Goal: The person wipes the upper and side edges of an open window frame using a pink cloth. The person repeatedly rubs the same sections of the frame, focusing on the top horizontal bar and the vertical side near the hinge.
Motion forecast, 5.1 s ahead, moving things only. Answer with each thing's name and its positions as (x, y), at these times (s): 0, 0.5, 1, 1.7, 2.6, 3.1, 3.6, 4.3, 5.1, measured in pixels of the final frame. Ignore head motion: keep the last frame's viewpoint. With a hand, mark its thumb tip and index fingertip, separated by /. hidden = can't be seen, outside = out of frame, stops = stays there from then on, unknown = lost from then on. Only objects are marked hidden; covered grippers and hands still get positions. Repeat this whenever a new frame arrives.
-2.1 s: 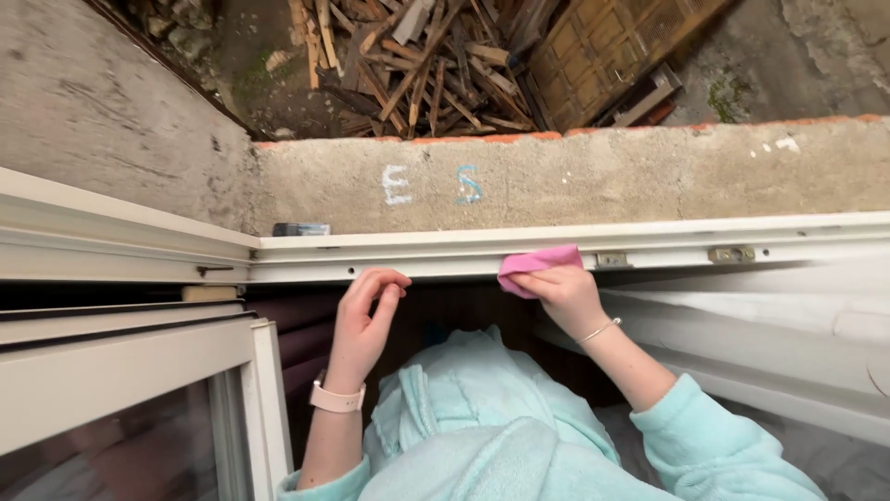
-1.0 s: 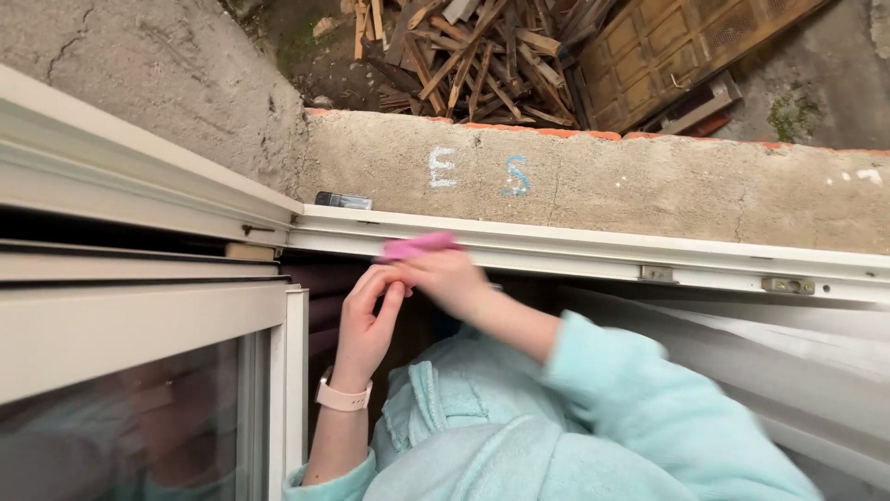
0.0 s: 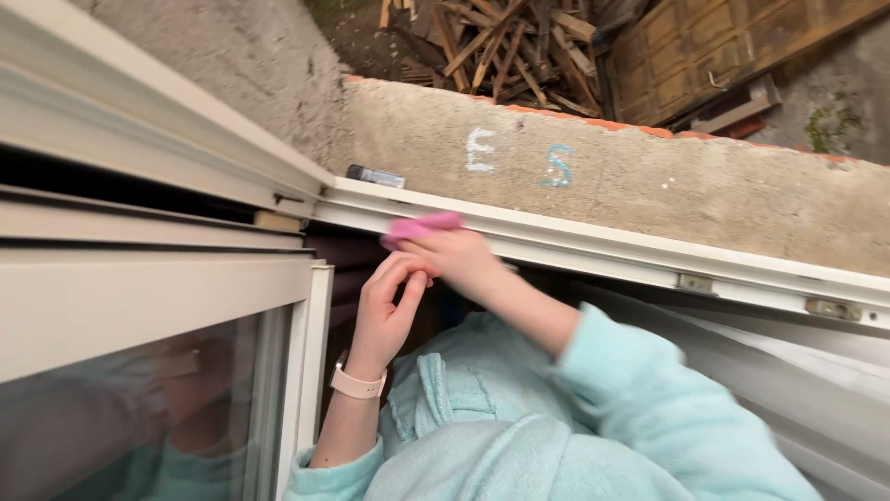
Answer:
pink cloth: (420, 227) (491, 246) (384, 223) (488, 243) (357, 212) (509, 243) (335, 208) (437, 231) (496, 248)
left hand: (423, 270)/(437, 275) (412, 272)/(429, 276) (418, 279)/(433, 282) (458, 274)/(474, 281) (423, 290)/(437, 294) (449, 279)/(462, 291) (421, 292)/(433, 304) (436, 283)/(448, 295) (433, 279)/(446, 291)
right hand: (411, 244)/(392, 239) (487, 268)/(463, 252) (385, 248)/(349, 231) (473, 267)/(457, 252) (357, 241)/(331, 225) (504, 264)/(478, 255) (326, 228)/(307, 217) (426, 257)/(409, 243) (493, 273)/(472, 256)

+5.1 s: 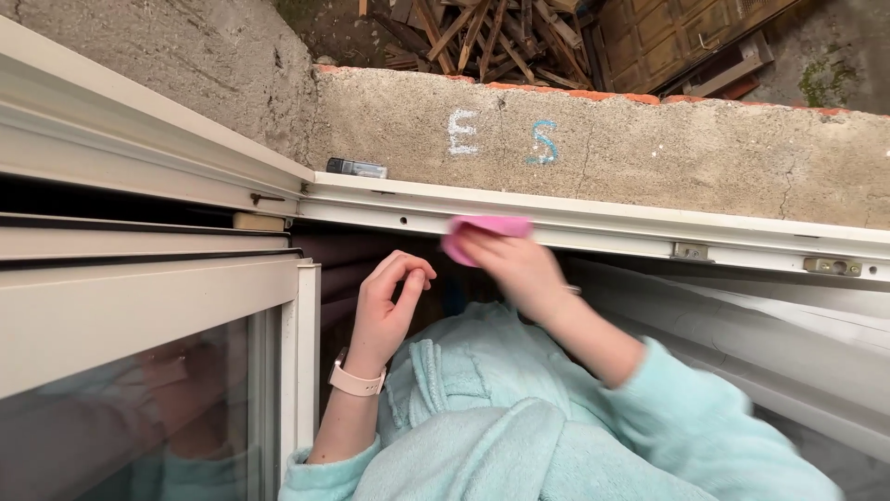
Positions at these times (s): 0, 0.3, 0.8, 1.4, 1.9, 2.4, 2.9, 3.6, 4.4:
pink cloth: (484, 231) (461, 228) (335, 213) (496, 230) (318, 210) (501, 229) (518, 234) (595, 252) (573, 250)
left hand: (419, 268)/(434, 279) (412, 269)/(427, 278) (380, 263)/(396, 272) (403, 258)/(412, 250) (367, 285)/(354, 252) (467, 266)/(478, 241) (486, 254)/(493, 234) (570, 251)/(571, 242) (560, 247)/(548, 246)
right hand: (483, 257)/(461, 241) (460, 249)/(437, 239) (347, 239)/(314, 221) (488, 251)/(465, 243) (315, 239)/(294, 221) (493, 256)/(471, 245) (508, 250)/(490, 247) (598, 293)/(595, 276) (605, 274)/(593, 268)

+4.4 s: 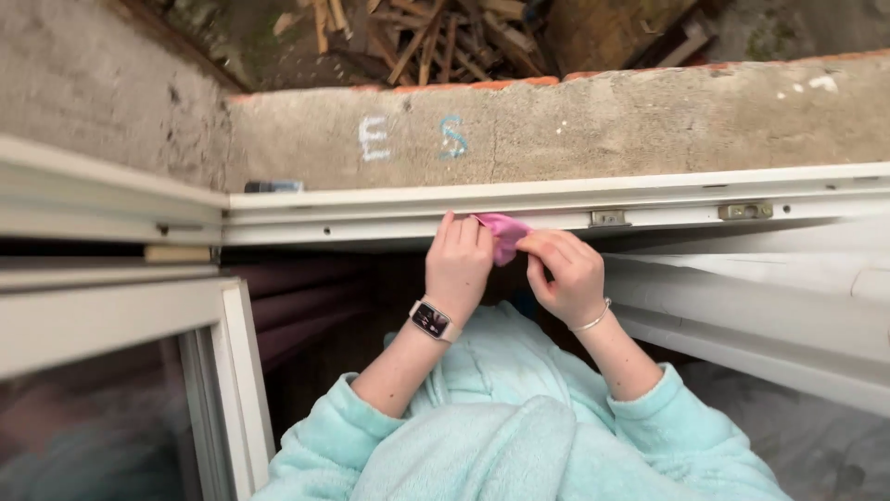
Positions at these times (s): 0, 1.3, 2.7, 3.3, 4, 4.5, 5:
pink cloth: (501, 232) (561, 231) (524, 247) (570, 221) (584, 228) (515, 237) (579, 223)
left hand: (490, 233)/(479, 233) (554, 245)/(552, 224) (596, 262)/(585, 228) (603, 260)/(584, 223) (609, 247)/(585, 220) (521, 255)/(500, 235) (586, 256)/(581, 220)
right hand: (532, 251)/(519, 246) (624, 274)/(609, 276) (644, 256)/(625, 256) (634, 253)/(616, 253) (642, 249)/(623, 248) (641, 252)/(623, 253) (626, 252)/(606, 255)

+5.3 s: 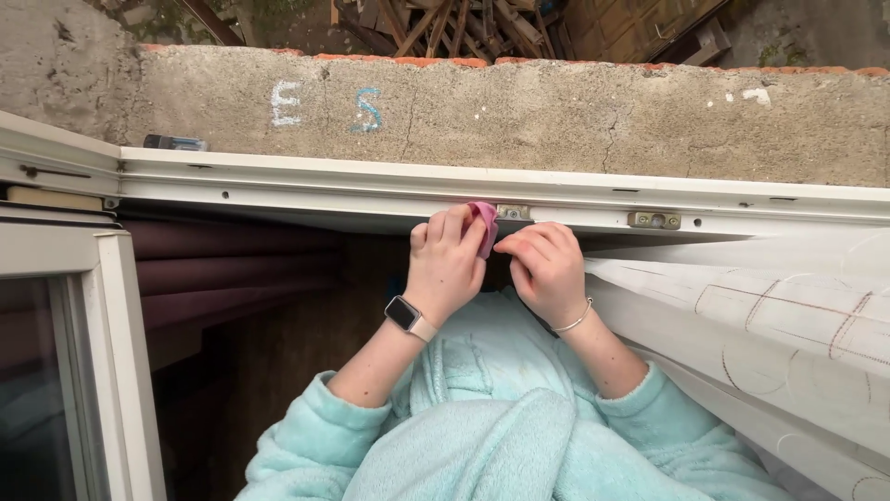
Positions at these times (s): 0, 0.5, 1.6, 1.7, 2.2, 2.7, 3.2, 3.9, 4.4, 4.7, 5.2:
pink cloth: (484, 224) (489, 212) (387, 228) (352, 224) (266, 214) (214, 199) (214, 250) outside outside outside (309, 376)
left hand: (473, 255)/(482, 225) (480, 249)/(491, 220) (363, 254)/(373, 226) (328, 253)/(333, 222) (255, 244)/(245, 209) (224, 227)/(190, 195) (209, 259)/(230, 253) outside outside outside (245, 416)/(261, 422)
right hand: (518, 247)/(498, 247) (534, 243)/(514, 242) (486, 242)/(466, 237) (479, 239)/(458, 236) (402, 222)/(379, 225) (243, 229)/(200, 214) (247, 265)/(180, 225) (366, 493)/(339, 498) (324, 455)/(338, 487) (336, 449)/(343, 455) (311, 363)/(309, 360)

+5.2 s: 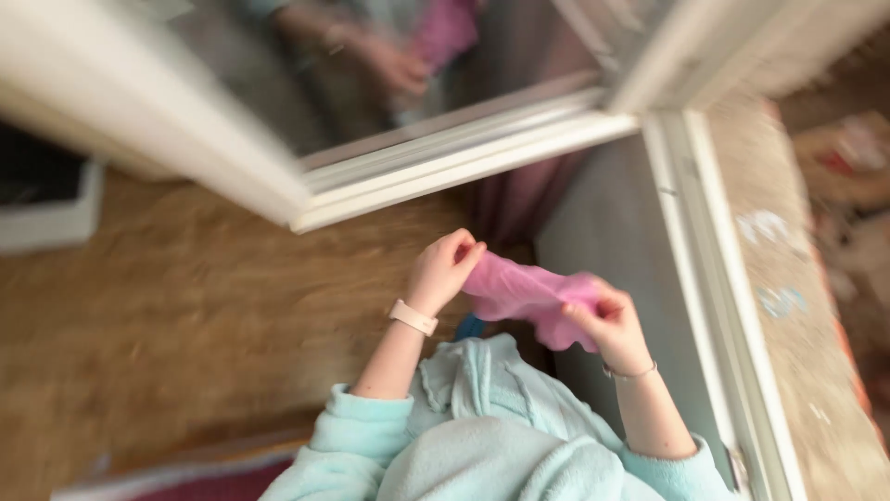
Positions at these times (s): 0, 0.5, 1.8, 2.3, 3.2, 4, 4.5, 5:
pink cloth: (535, 298) (689, 305) (678, 230) (655, 159) (659, 149) (670, 303) outside (676, 263)
left hand: (485, 246)/(473, 256) (594, 243)/(589, 249) (556, 225)/(559, 234) (561, 220)/(564, 229) (560, 229)/(562, 236) (651, 315)/(713, 276) (716, 284)/(737, 294) (660, 193)/(675, 206)
right hand: (559, 303)/(557, 299) (690, 319)/(698, 320) (655, 255)/(653, 229) (637, 177)/(640, 154) (639, 171)/(641, 142) (647, 319)/(640, 299) outside (662, 271)/(665, 255)

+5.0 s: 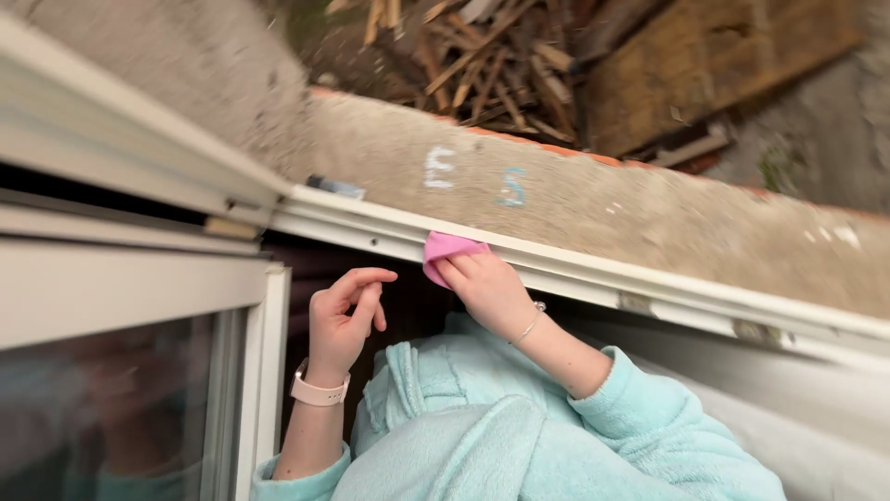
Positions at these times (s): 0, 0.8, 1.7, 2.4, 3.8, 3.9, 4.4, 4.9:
pink cloth: (451, 253) (295, 233) (375, 250) (459, 270) (309, 231) (302, 228) (423, 261) (313, 225)
left hand: (375, 284)/(395, 279) (324, 309)/(343, 301) (348, 310)/(365, 304) (364, 299)/(382, 295) (348, 330)/(358, 318) (363, 324)/(355, 305) (449, 312)/(427, 289) (397, 365)/(383, 341)
right hand: (453, 269)/(439, 261) (296, 248)/(281, 238) (383, 265)/(367, 255) (467, 286)/(452, 275) (324, 245)/(304, 237) (323, 245)/(303, 235) (441, 277)/(421, 270) (328, 251)/(294, 227)

